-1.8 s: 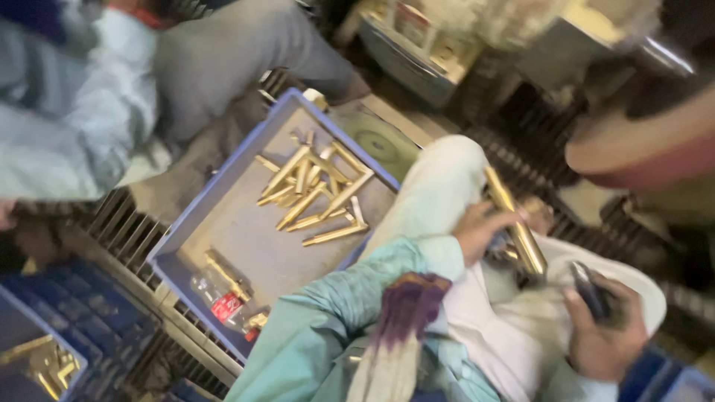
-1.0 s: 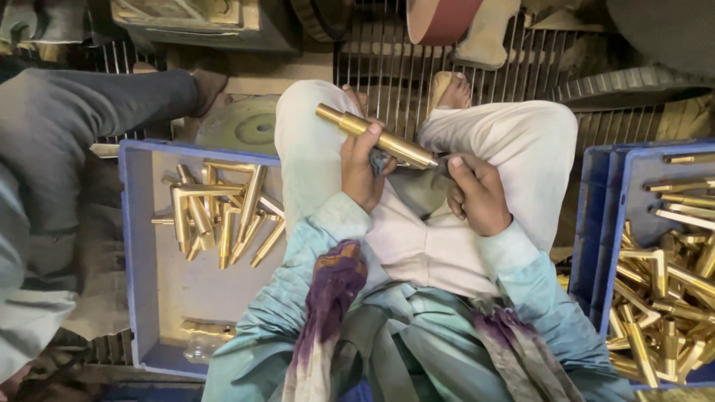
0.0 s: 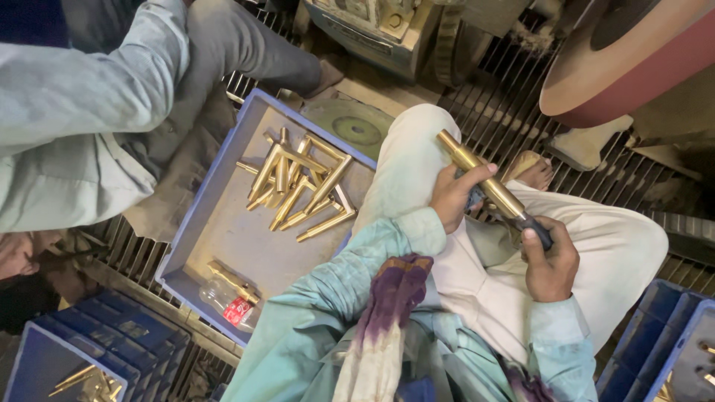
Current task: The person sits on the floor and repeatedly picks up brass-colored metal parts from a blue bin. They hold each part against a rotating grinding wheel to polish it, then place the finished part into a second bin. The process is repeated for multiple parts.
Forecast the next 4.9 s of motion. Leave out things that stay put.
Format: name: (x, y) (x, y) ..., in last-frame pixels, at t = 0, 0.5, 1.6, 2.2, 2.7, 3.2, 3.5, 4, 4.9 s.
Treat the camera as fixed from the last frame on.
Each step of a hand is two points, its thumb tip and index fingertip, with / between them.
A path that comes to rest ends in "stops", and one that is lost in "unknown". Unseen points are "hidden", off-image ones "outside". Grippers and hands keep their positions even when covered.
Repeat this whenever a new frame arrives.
L-shaped brass part: (484, 176) (484, 177) (508, 179) (519, 128) (511, 129) (505, 133) (501, 130) (518, 125) (524, 128)
black-handled holding tool: (534, 231) (533, 229) (586, 217) (582, 156) (571, 159) (557, 159) (554, 156) (579, 154) (588, 159)
gray cloth grip pad: (474, 200) (477, 200) (439, 146) (459, 110) (456, 113) (458, 119) (454, 117) (459, 109) (469, 111)
left hand: (491, 167)/(488, 169) (494, 170)/(491, 171) (455, 135)/(456, 136) (476, 94)/(467, 101) (471, 93)/(465, 100) (470, 97)/(463, 102) (468, 95)/(461, 103) (476, 86)/(467, 94) (488, 90)/(478, 99)
right hand: (528, 230)/(530, 223) (537, 225)/(524, 227) (585, 219)/(575, 210) (572, 164)/(582, 153) (566, 161)/(573, 152) (569, 149)/(556, 160) (564, 144)/(560, 152) (575, 158)/(584, 147) (587, 162)/(590, 153)

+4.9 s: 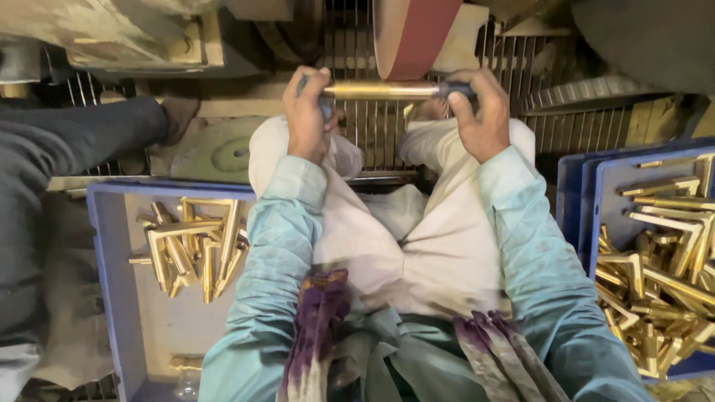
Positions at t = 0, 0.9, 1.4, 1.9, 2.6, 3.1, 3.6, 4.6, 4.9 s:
L-shaped brass part: (380, 90) (387, 93) (392, 89) (427, 92) (422, 94) (422, 74) (405, 93) (391, 83) (393, 90)
black-handled holding tool: (455, 90) (465, 92) (468, 91) (506, 99) (498, 100) (507, 73) (478, 105) (469, 80) (472, 89)
gray cloth grip pad: (320, 100) (325, 104) (330, 99) (362, 102) (358, 104) (352, 91) (343, 102) (328, 98) (327, 102)
left hand: (324, 70)/(321, 84) (330, 72)/(326, 84) (313, 69)/(335, 79) (351, 70)/(354, 80) (348, 77)/(353, 85) (341, 61)/(348, 71) (333, 75)/(339, 83) (315, 68)/(322, 76) (314, 70)/(322, 80)
right hand: (455, 95)/(454, 84) (461, 95)/(460, 82) (472, 87)/(469, 85) (500, 105)/(507, 89) (489, 83)/(488, 94) (501, 90)/(504, 75) (473, 77)/(468, 87) (473, 78)/(469, 74) (471, 93)/(471, 78)

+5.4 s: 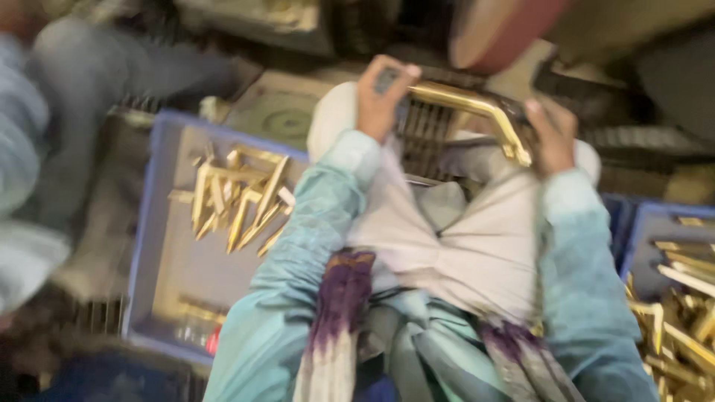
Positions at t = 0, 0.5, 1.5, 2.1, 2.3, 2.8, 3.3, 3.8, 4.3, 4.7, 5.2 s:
L-shaped brass part: (464, 102) (335, 182) hidden hidden hidden hidden hidden hidden hidden hidden hidden
L-shaped brass part: (698, 264) (698, 264) (698, 264) (698, 264) (698, 264) (680, 253) (659, 246) (696, 265) outside (504, 205) (469, 165)
black-handled holding tool: (527, 121) (520, 172) (463, 195) (700, 279) (682, 273) (679, 273) (676, 272) (664, 270) outside (517, 226) (550, 211)
gray cloth grip pad: (387, 79) (288, 209) (236, 215) (408, 185) (413, 189) (420, 183) (423, 183) (444, 190) (509, 215) (478, 200) (440, 182)
left hand: (415, 70)/(407, 77) (271, 181)/(267, 177) (258, 209)/(253, 206) (429, 188)/(423, 178) (432, 191)/(426, 180) (441, 184)/(434, 174) (442, 185)/(437, 176) (463, 190)/(456, 180) (529, 236)/(533, 213) (504, 217)/(500, 193) (439, 149)/(447, 149)
right hand: (528, 106)/(528, 102) (540, 167)/(518, 173) (448, 214)/(458, 183) (688, 263)/(696, 265) (674, 259)/(679, 275) (643, 255)/(653, 271) (654, 263)/(664, 272) (637, 273)/(632, 265) outside (527, 209)/(511, 206) (533, 220)/(549, 201)

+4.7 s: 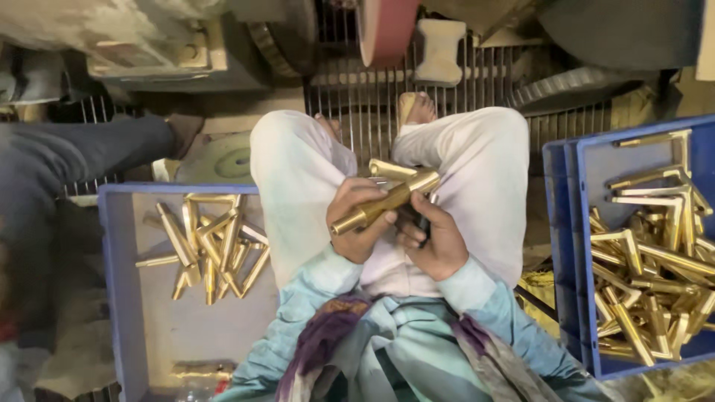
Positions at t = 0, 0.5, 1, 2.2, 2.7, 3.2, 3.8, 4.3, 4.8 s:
L-shaped brass part: (388, 201) (350, 177) (353, 185) (376, 199) (373, 178) (354, 96) (349, 93) (351, 98) (344, 92)
black-handled holding tool: (418, 212) (434, 191) (431, 196) (451, 236) (458, 172) (421, 89) (416, 82) (415, 85) (407, 80)
gray cloth grip pad: (374, 202) (333, 198) (333, 202) (304, 175) (298, 187) (299, 112) (301, 104) stops
left hand: (394, 212)/(382, 191) (319, 169)/(329, 166) (322, 174)/(331, 169) (299, 177)/(313, 153) (311, 172)/(313, 173) (299, 79)/(302, 90) (298, 79)/(300, 85) (300, 82)/(299, 87) (297, 76)/(296, 87)
right hand: (420, 194)/(407, 196) (423, 204)/(430, 182) (424, 199)/(417, 192) (455, 242)/(438, 243) (459, 184)/(452, 165) (421, 95)/(423, 78) (416, 87)/(417, 75) (413, 78)/(414, 83) (409, 68)/(413, 75)

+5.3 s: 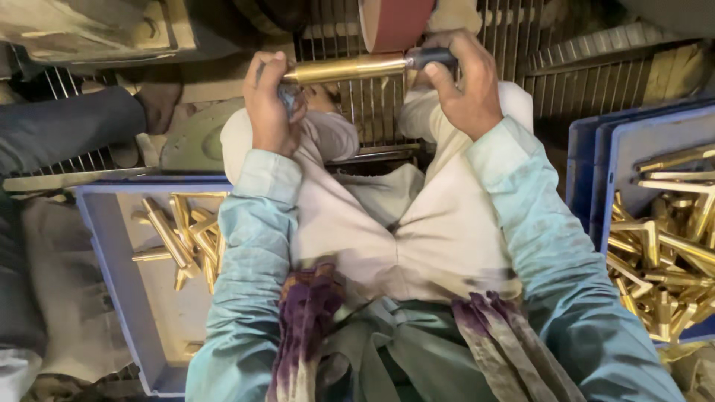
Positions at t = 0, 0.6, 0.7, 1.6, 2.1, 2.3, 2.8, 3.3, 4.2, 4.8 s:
L-shaped brass part: (349, 69) (358, 72) (357, 64) (367, 60) (371, 74) (372, 69) (387, 77) (410, 62) (406, 67) (404, 55)
black-handled holding tool: (431, 58) (438, 65) (442, 55) (454, 52) (440, 69) (450, 67) (477, 79) (499, 61) (474, 63) (492, 51)
gray cloth grip pad: (284, 93) (294, 92) (296, 87) (303, 81) (310, 90) (310, 89) (308, 95) (339, 83) (346, 80) (327, 75)
left hand: (277, 56)/(279, 71) (292, 57)/(293, 65) (290, 52)/(291, 65) (300, 47)/(299, 59) (308, 59)/(308, 72) (308, 52)/(308, 68) (290, 56)/(310, 61) (323, 46)/(332, 60) (333, 53)/(339, 59) (313, 39)/(326, 51)
right hand: (431, 67)/(434, 50) (435, 66)/(430, 59) (437, 67)/(441, 49) (448, 54)/(447, 47) (449, 56)/(444, 70) (452, 51)/(452, 62) (469, 89)/(478, 66) (487, 71)/(503, 54) (480, 44)/(481, 60) (486, 62)/(493, 42)

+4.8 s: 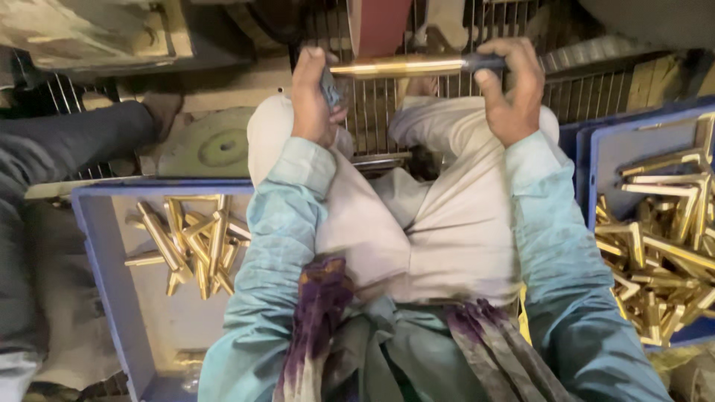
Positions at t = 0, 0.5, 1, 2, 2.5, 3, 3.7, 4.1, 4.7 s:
L-shaped brass part: (402, 67) (392, 78) (385, 74) (370, 75) (368, 148) (339, 220) (201, 242) (218, 228) (218, 228)
black-handled holding tool: (485, 64) (455, 74) (462, 69) (435, 69) (446, 194) (426, 236) (440, 188) (473, 189) (550, 167)
gray cloth grip pad: (330, 86) (330, 90) (321, 88) (311, 91) (293, 108) (228, 204) (198, 292) (196, 272) (272, 196)
left hand: (317, 52)/(329, 63) (317, 62)/(324, 72) (306, 58)/(317, 68) (295, 67)/(306, 75) (311, 95)/(303, 90) (258, 196)/(246, 184) (199, 277)/(192, 285) (212, 249)/(199, 255) (298, 182)/(282, 176)
right hand: (479, 73)/(486, 55) (459, 59)/(459, 68) (456, 72)/(456, 60) (444, 59)/(441, 70) (435, 205)/(445, 174) (415, 247)/(414, 221) (445, 197)/(436, 192) (461, 206)/(466, 189) (525, 148)/(532, 153)

